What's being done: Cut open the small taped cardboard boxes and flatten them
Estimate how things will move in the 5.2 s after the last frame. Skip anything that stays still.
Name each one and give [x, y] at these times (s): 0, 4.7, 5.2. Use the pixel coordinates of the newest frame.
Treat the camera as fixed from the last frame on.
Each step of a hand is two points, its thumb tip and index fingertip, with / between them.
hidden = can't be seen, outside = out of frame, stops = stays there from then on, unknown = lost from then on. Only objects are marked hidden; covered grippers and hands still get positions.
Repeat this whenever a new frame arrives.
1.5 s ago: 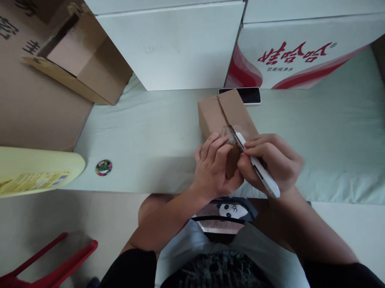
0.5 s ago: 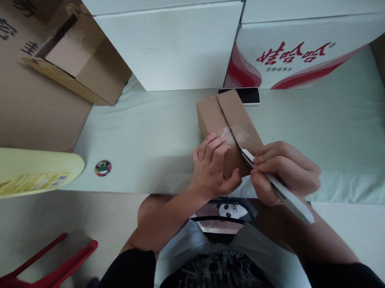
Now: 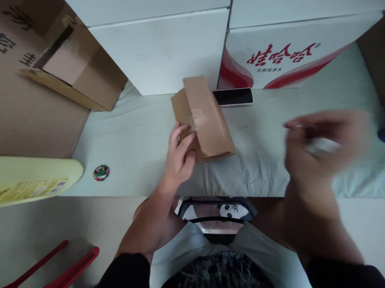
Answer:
small brown cardboard box: [203, 120] outside [380, 62]
white utility knife: [319, 144] [258, 144] [258, 144]
left hand: [192, 152]/[197, 136] [182, 134]/[180, 136] [188, 132]/[185, 135]
right hand: [264, 144]/[263, 136] outside unknown

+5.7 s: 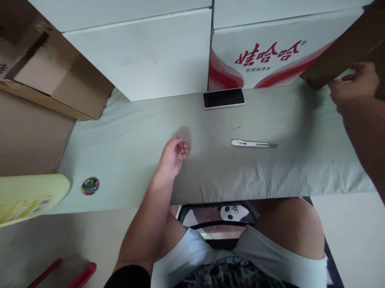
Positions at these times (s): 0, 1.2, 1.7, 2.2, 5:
small brown cardboard box: [343, 52] hidden hidden [286, 95] [286, 95]
brown cardboard box with torn patch: [60, 78] [55, 92] [83, 106] [188, 168] [178, 108]
left hand: [183, 139]/[182, 142] [83, 155]/[70, 168] [11, 188]/[7, 213] [118, 145]/[112, 155] [138, 133]/[157, 133]
right hand: [326, 86]/[347, 70] [36, 114]/[32, 106] [101, 122]/[98, 122] [224, 179]/[239, 191] unknown

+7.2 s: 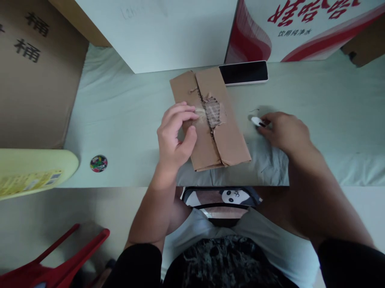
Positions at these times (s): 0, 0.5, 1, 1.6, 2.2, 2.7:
white utility knife: [263, 123] [333, 94] [278, 147] [254, 144] [258, 149] [270, 154]
brown cardboard box with torn patch: [211, 118] [222, 124] [213, 125] [210, 122] stops
left hand: [196, 125]/[198, 119] [216, 140]/[217, 126] [210, 145]/[216, 131] [212, 145]/[216, 134] stops
right hand: [259, 126]/[263, 125] outside/[305, 90] [241, 136]/[229, 124] [223, 138]/[220, 123] [232, 139]/[224, 131] [236, 139]/[226, 136]

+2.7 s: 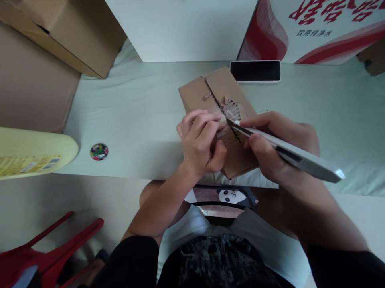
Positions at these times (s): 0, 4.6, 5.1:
brown cardboard box with torn patch: [221, 118] hidden [214, 145]

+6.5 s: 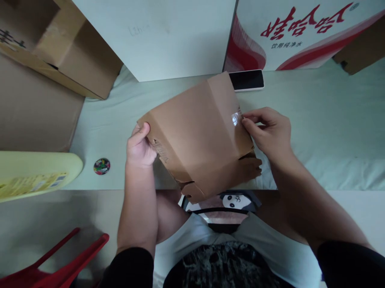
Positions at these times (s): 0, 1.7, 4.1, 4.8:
brown cardboard box with torn patch: [199, 136] [208, 107] hidden hidden
left hand: [149, 121]/[151, 120] [127, 115]/[136, 111] [207, 144]/[202, 150] [206, 145]/[200, 152]
right hand: [245, 120]/[242, 121] [304, 96]/[258, 111] unknown

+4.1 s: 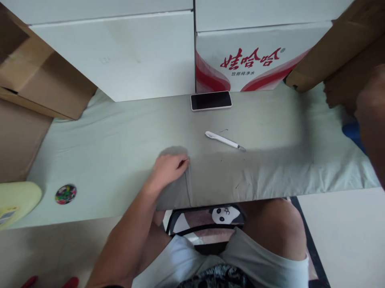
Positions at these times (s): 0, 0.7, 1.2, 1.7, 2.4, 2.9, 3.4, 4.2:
brown cardboard box with torn patch: hidden hidden [322, 59] [322, 76] stops
brown cardboard box with notched flaps: [45, 76] [45, 76] [45, 76] [45, 76] [45, 76] [100, 111] [151, 144] [193, 167]
left hand: [185, 161]/[182, 167] [185, 162]/[180, 170] [186, 163]/[182, 171] [183, 163]/[181, 171] [122, 165]/[123, 176] [111, 162]/[97, 177] outside [156, 135]/[151, 124]

